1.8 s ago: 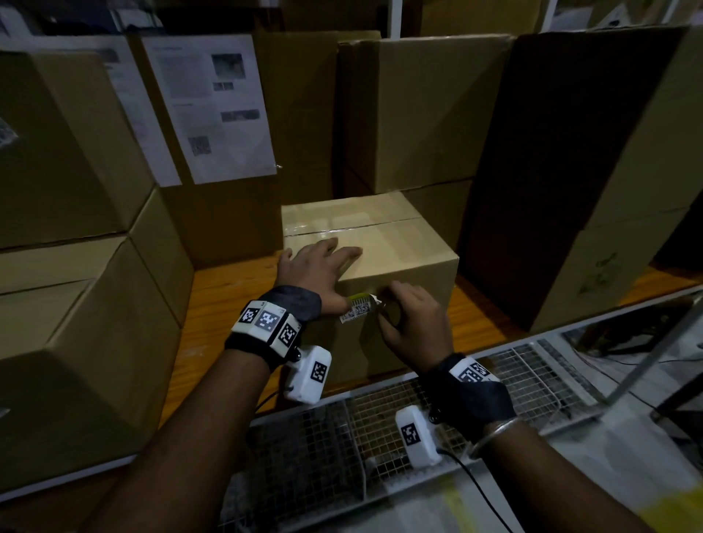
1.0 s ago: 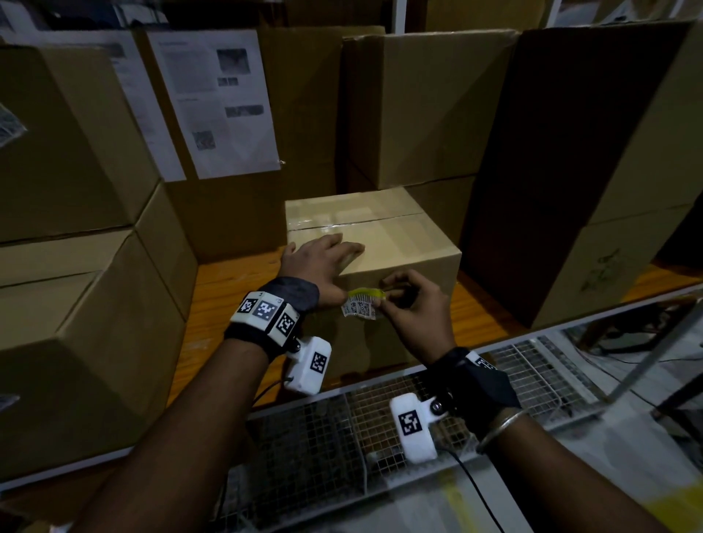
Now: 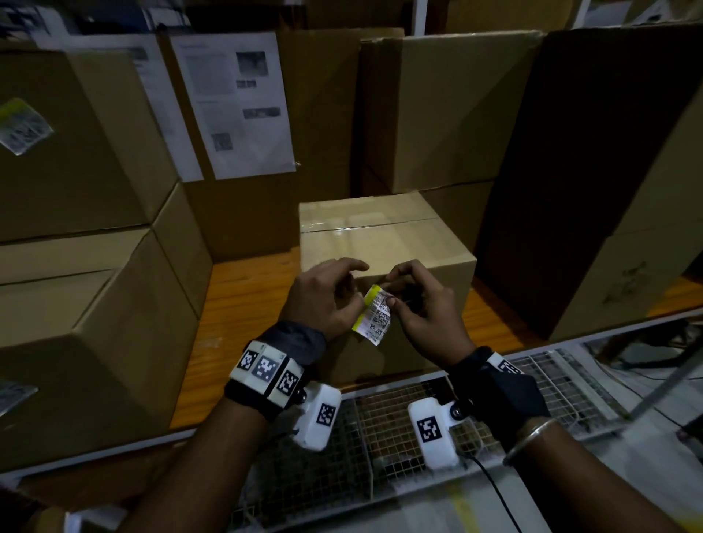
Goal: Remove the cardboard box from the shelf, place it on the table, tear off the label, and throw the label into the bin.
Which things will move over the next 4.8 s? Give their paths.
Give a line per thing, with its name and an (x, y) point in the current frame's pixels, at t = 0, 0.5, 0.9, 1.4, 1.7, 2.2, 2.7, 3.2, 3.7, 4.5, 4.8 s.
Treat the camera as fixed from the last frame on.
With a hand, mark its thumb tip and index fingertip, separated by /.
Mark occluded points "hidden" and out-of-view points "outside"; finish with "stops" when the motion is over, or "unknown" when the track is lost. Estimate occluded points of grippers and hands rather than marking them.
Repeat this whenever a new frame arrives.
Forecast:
white and yellow barcode label: (373, 314) (350, 327) (344, 320) (352, 315) (353, 319) (376, 326) (461, 322) (631, 323) outside outside outside
left hand: (360, 296)/(365, 270) (343, 323)/(332, 305) (340, 317)/(326, 296) (345, 316)/(337, 285) (346, 326)/(342, 292) (359, 320)/(360, 298) (450, 331)/(456, 310) (624, 318)/(620, 311) outside outside outside
right hand: (388, 298)/(389, 283) (364, 306)/(359, 296) (356, 308)/(364, 297) (359, 328)/(359, 308) (363, 329)/(364, 310) (388, 336)/(387, 314) (478, 331)/(477, 309) (648, 319)/(644, 307) outside outside outside

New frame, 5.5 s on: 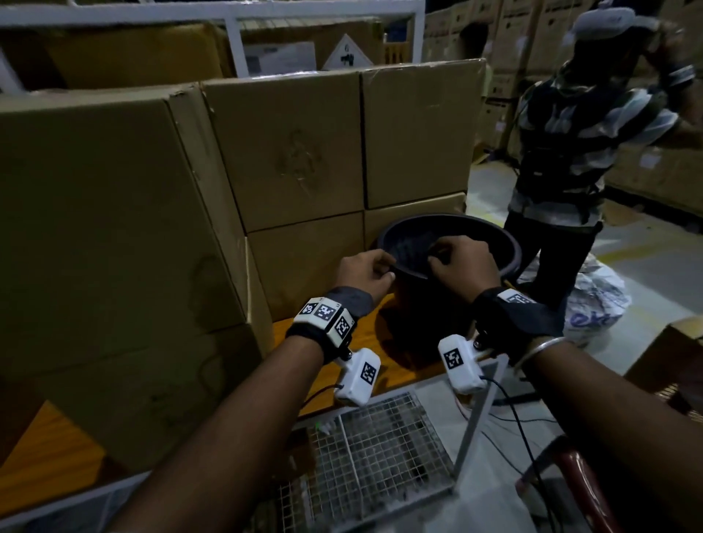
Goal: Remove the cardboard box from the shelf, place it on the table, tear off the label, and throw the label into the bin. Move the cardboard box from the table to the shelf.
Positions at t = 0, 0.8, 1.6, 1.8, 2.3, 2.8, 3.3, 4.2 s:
left hand: (392, 274)/(392, 265) (129, 401)/(140, 383) outside outside outside outside outside outside
right hand: (430, 259)/(427, 253) (146, 355)/(152, 353) outside outside outside outside outside outside

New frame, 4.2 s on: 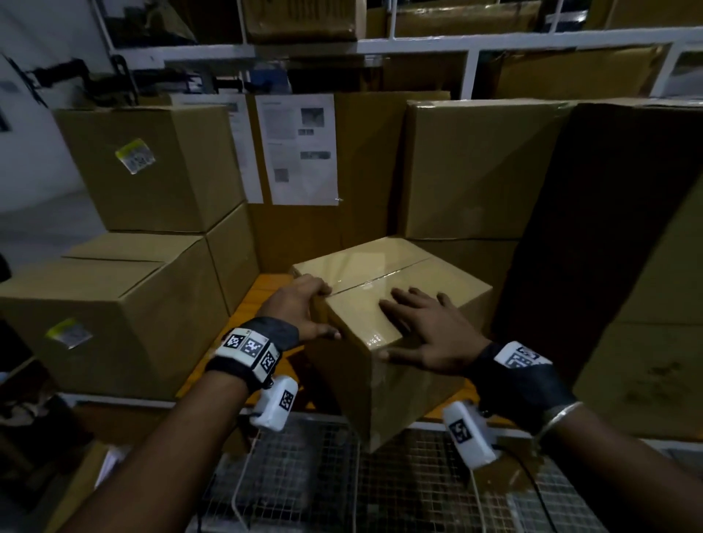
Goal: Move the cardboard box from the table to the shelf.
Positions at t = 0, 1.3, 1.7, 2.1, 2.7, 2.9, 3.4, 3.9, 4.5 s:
taped cardboard box: (390, 330) (336, 328) (331, 302) (326, 280) (339, 263) (341, 259) (341, 254) (343, 253) (347, 249)
left hand: (340, 337)/(330, 294) (289, 337)/(270, 298) (286, 295)/(275, 267) (288, 270)/(280, 252) (306, 252)/(300, 241) (306, 248)/(299, 239) (303, 239)/(302, 232) (305, 251)/(307, 237) (303, 261)/(298, 236)
right hand: (377, 350)/(380, 295) (389, 331)/(372, 285) (375, 299)/(364, 263) (367, 276)/(359, 247) (380, 249)/(379, 240) (382, 249)/(380, 237) (388, 242)/(382, 234) (389, 246)/(380, 237) (370, 251)/(373, 237)

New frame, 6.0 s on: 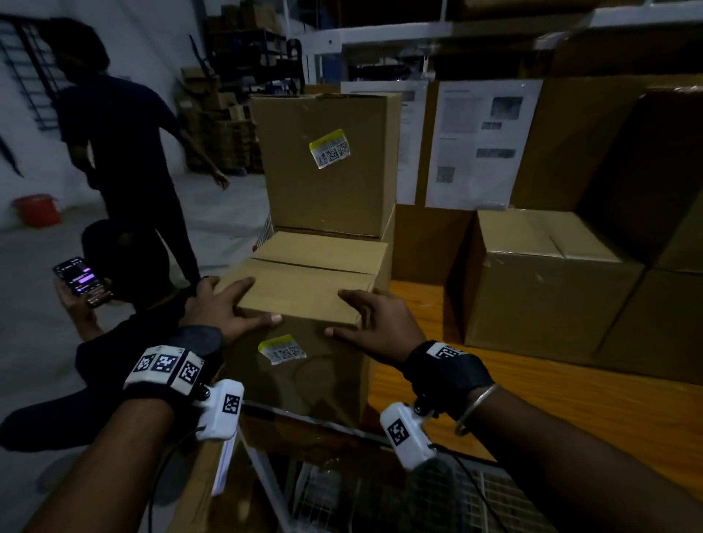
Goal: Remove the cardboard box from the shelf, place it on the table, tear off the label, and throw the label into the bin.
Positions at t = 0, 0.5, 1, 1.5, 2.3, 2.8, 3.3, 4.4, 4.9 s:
taped cardboard box: (305, 324) (381, 361) (541, 401) (602, 375) (579, 360) (581, 365) (593, 369) stops
white and yellow barcode label: (282, 349) (282, 349) (282, 349) (282, 349) (282, 349) (282, 349) (282, 349) (547, 394) (548, 394)
left hand: (286, 318)/(253, 280) (359, 388)/(327, 316) (549, 444)/(471, 346) (611, 421)/(588, 335) (588, 408)/(647, 331) (590, 411)/(643, 330) stops
right hand: (329, 329)/(343, 288) (447, 377)/(441, 323) (663, 440)/(622, 361) outside (652, 430)/(663, 343) (655, 427)/(667, 345) (675, 416)/(676, 390) (644, 428)/(656, 402) (655, 432)/(664, 411)

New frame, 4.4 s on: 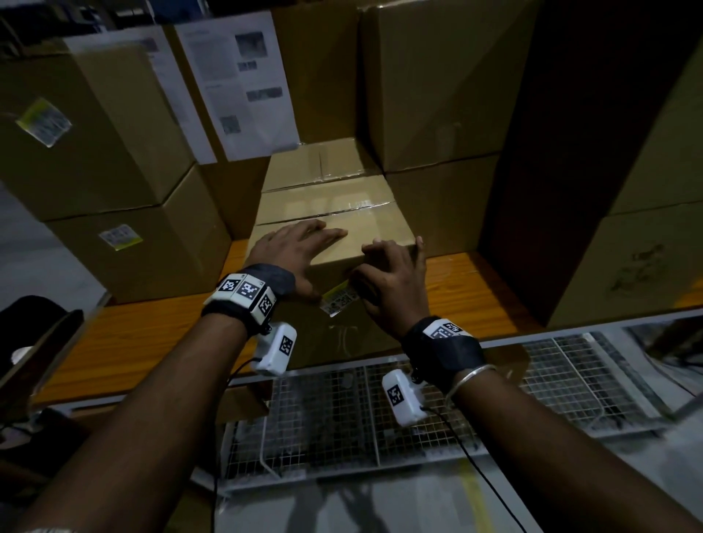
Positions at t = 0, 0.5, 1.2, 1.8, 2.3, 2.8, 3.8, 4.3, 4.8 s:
right hand: (357, 299)/(356, 278) (355, 299)/(356, 282) (368, 299)/(373, 302) (363, 299)/(363, 296) (361, 299)/(361, 295) (359, 301)/(361, 297) (361, 300)/(358, 297) (356, 295)/(364, 299) (349, 302)/(356, 303)

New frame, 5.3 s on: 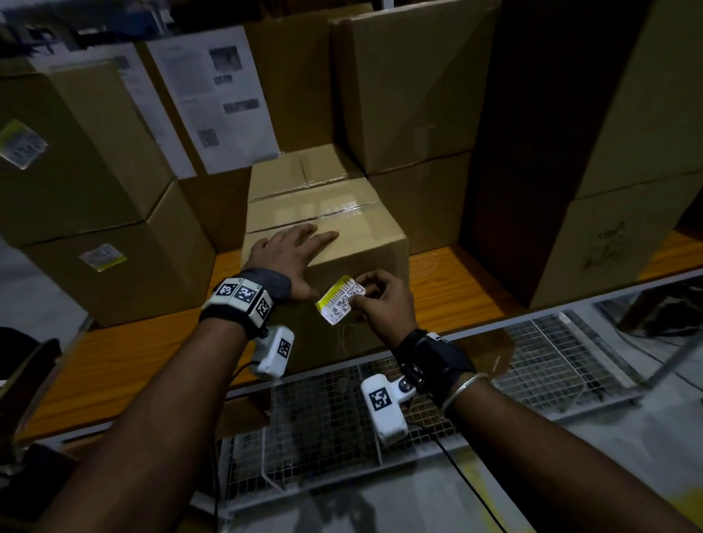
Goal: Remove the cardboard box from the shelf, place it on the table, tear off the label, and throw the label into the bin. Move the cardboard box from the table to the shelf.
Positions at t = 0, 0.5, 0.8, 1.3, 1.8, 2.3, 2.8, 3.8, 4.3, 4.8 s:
white and yellow barcode label: (341, 299) (368, 295) (396, 293) (484, 300) (668, 290) outside outside hidden hidden hidden
left hand: (319, 295)/(333, 231) (335, 263)/(334, 227) (386, 283)/(383, 274) (487, 308)/(471, 280) (676, 301)/(673, 279) outside outside outside outside (673, 222)/(649, 224)
right hand: (353, 300)/(354, 287) (379, 298)/(382, 272) (410, 286)/(419, 276) (502, 292)/(513, 289) (687, 296)/(691, 290) outside outside outside outside outside

